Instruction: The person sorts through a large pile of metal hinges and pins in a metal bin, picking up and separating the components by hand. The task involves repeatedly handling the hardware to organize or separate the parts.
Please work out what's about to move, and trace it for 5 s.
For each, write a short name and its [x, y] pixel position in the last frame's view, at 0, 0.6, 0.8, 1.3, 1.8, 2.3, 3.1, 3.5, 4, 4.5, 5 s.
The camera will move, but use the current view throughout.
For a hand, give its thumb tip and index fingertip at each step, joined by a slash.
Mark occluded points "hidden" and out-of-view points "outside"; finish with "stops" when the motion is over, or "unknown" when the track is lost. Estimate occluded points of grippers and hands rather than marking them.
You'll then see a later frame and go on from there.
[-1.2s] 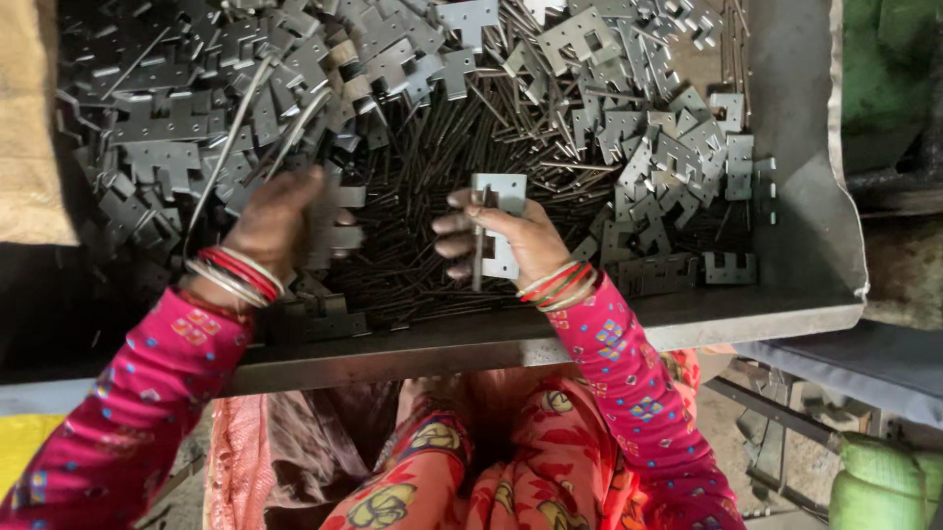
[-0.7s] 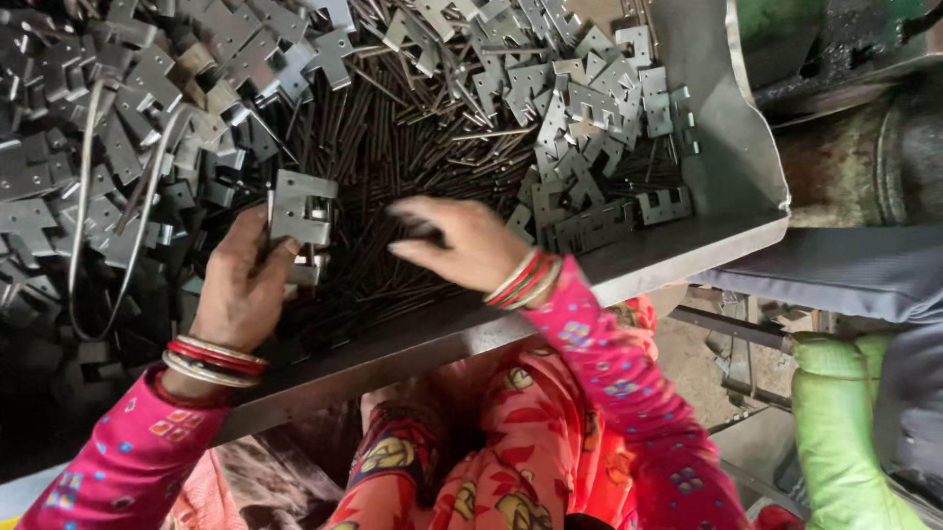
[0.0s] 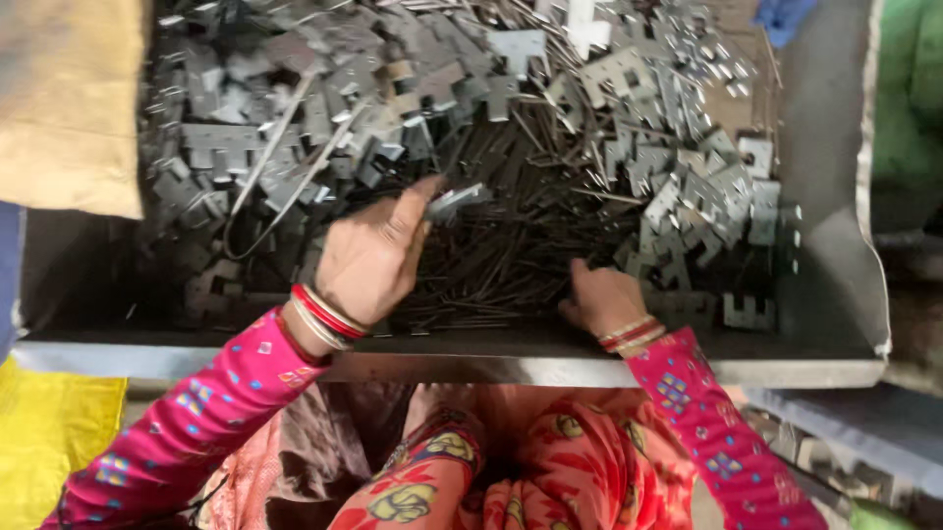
notched metal hinge leaf: [670, 308] [621, 227] [695, 203] [666, 233] [440, 299] [565, 228] [431, 234] [284, 121] hidden hidden hidden
notched metal hinge leaf: [342, 326] [342, 326] [342, 326] [364, 314] [371, 231] [368, 181] [401, 248] [286, 133] hidden hidden hidden
notched metal hinge leaf: hidden hidden hidden hidden hidden hidden [661, 200] [619, 170] [646, 172] [568, 197] [430, 297]
notched metal hinge leaf: hidden [272, 317] [272, 317] [272, 317] [272, 317] [272, 317] [272, 317] [272, 317] [272, 317] [333, 298] [340, 245]
left hand: [407, 226]/[424, 179] [122, 84]/[89, 54] [307, 182]/[293, 155] [362, 290]/[369, 277] [379, 232]/[368, 205] [345, 199]/[354, 161] [394, 253]/[409, 226] [252, 184]/[259, 155] [131, 136]/[138, 119] [328, 282]/[336, 262] [357, 244]/[348, 218]
right hand: [570, 295]/[585, 275] [658, 248]/[663, 218] [689, 256]/[700, 215] [657, 263]/[652, 212] [456, 302]/[452, 289] [557, 208]/[535, 201] [622, 225]/[657, 220] [666, 184]/[663, 181] [681, 185]/[682, 175] [535, 226]/[529, 216] [446, 320]/[446, 294]

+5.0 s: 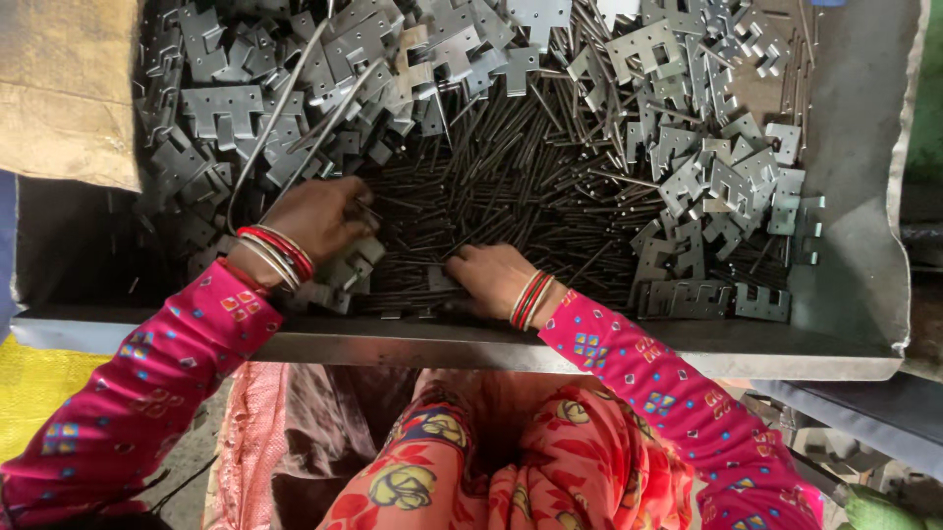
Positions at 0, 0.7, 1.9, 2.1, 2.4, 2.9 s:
notched metal hinge leaf: [445, 277] [609, 172] hidden hidden hidden hidden
notched metal hinge leaf: [358, 221] [294, 156] hidden hidden hidden hidden
U-shaped metal tongs: [298, 125] [298, 125] [298, 125] [298, 125] [298, 125] [334, 81]
left hand: [373, 220]/[364, 192] [280, 103]/[297, 119] [34, 66]/outside [7, 91]/outside [184, 101]/[150, 49] [312, 127]/[292, 94]
right hand: [461, 300]/[462, 273] [610, 156]/[583, 155] [423, 381]/[432, 322] [420, 380]/[436, 322] stops

